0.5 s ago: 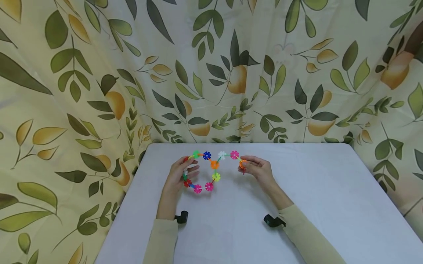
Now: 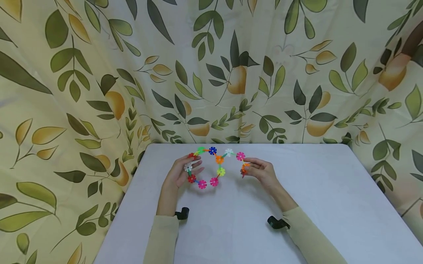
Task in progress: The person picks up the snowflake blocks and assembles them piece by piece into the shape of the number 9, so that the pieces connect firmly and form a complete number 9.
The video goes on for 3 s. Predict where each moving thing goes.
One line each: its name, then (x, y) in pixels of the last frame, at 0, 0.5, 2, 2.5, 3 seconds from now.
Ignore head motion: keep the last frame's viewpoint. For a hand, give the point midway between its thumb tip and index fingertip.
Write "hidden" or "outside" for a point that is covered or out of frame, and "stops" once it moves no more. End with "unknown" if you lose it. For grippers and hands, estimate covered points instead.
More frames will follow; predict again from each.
colorful snowflake block number 9: (219, 161) (224, 158) (235, 159) (238, 161) (240, 161)
left hand: (203, 156) (205, 150) (223, 137) (229, 139) (232, 144)
right hand: (252, 164) (255, 168) (245, 183) (246, 183) (245, 180)

